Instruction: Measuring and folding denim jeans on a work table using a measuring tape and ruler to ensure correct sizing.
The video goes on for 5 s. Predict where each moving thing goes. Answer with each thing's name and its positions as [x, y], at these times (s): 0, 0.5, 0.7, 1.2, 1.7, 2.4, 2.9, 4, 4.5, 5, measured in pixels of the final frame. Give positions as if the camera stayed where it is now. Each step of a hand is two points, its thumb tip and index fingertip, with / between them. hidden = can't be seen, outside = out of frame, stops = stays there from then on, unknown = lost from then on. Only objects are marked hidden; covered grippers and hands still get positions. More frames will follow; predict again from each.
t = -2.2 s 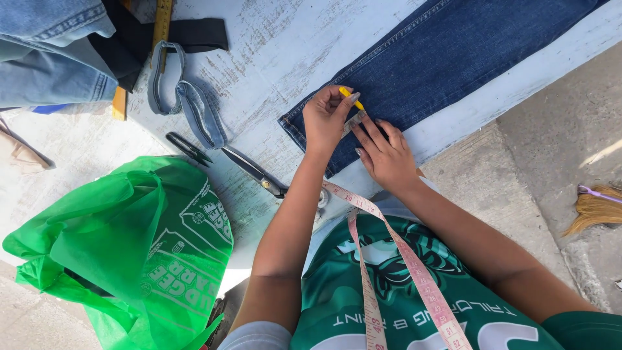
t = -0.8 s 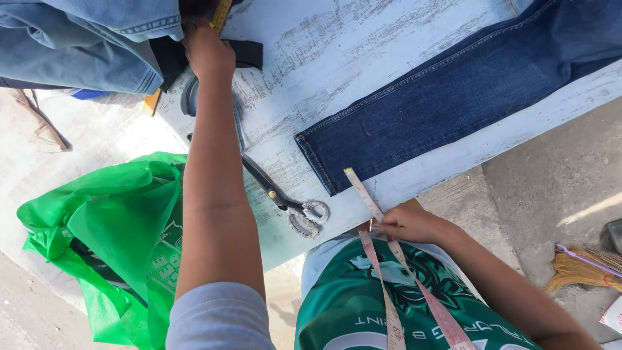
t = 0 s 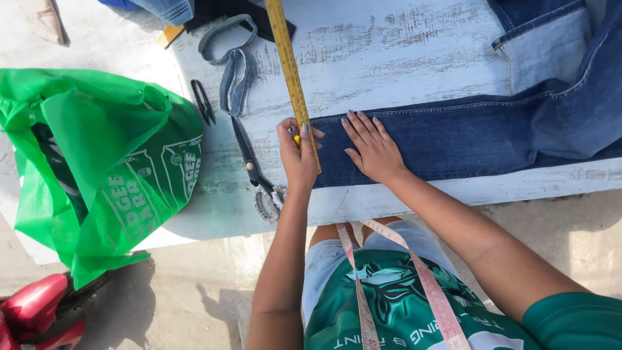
yellow ruler: [293, 83] [361, 150] [366, 161] [367, 167] [366, 168] [366, 167] [365, 168] [365, 168] [367, 167] [346, 88]
yellow marking crayon: [296, 140] [353, 191] [350, 187] [343, 178] [335, 169] [350, 117] [353, 123] [355, 193] [270, 129] [246, 131]
left hand: [302, 129]/[303, 123] [363, 197]/[354, 184] [366, 203]/[359, 192] [370, 208]/[362, 195] [339, 172]/[337, 165] [346, 128]/[346, 120] [351, 134]/[351, 131] [355, 207]/[354, 199] [277, 141]/[261, 129] [294, 147]/[289, 143]
right hand: [346, 147]/[342, 121] [384, 149]/[374, 129] [373, 160]/[370, 133] [367, 172]/[368, 133] [366, 170]/[363, 134] [365, 170]/[363, 133] [365, 170]/[364, 134] [364, 171]/[360, 133] [364, 161]/[376, 151] [367, 83]/[367, 75]

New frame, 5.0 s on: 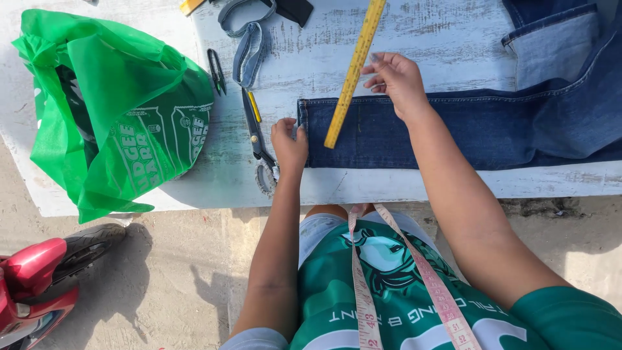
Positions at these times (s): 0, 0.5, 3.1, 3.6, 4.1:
dark blue jeans: [505, 129] [529, 129] hidden hidden outside
yellow ruler: [355, 70] [338, 35] [338, 35] hidden hidden
right hand: [375, 65]/[376, 59] [618, 162]/outside unknown

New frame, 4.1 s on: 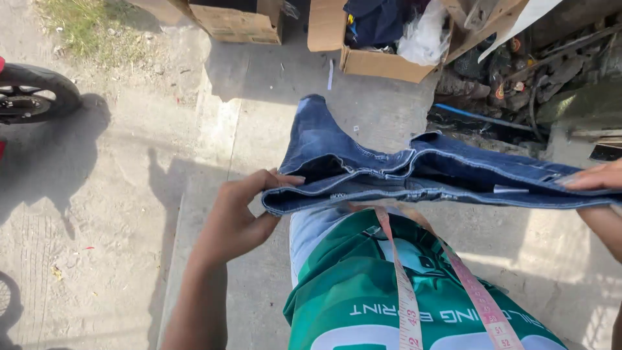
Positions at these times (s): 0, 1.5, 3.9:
dark blue jeans: [398, 175] [365, 203] [369, 154]
left hand: [276, 206]/[293, 194] [302, 233]/[322, 218] [355, 16]/[370, 23]
right hand: [565, 191]/[568, 186] [425, 312]/[422, 312] [353, 245]/[368, 240]

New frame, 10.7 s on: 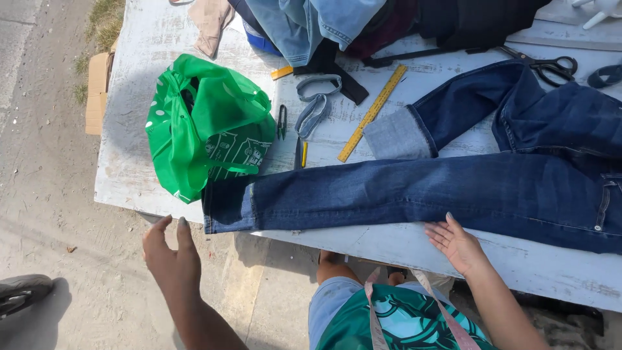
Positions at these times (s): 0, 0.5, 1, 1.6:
dark blue jeans: [476, 190] [484, 174] [527, 189] [514, 183]
left hand: [180, 222]/[171, 216] [273, 189]/[276, 185] [363, 256]/[359, 256] [424, 192]/[422, 172]
right hand: [447, 215]/[436, 221] [520, 187]/[530, 171] [451, 284]/[455, 281] [361, 296]/[367, 290]

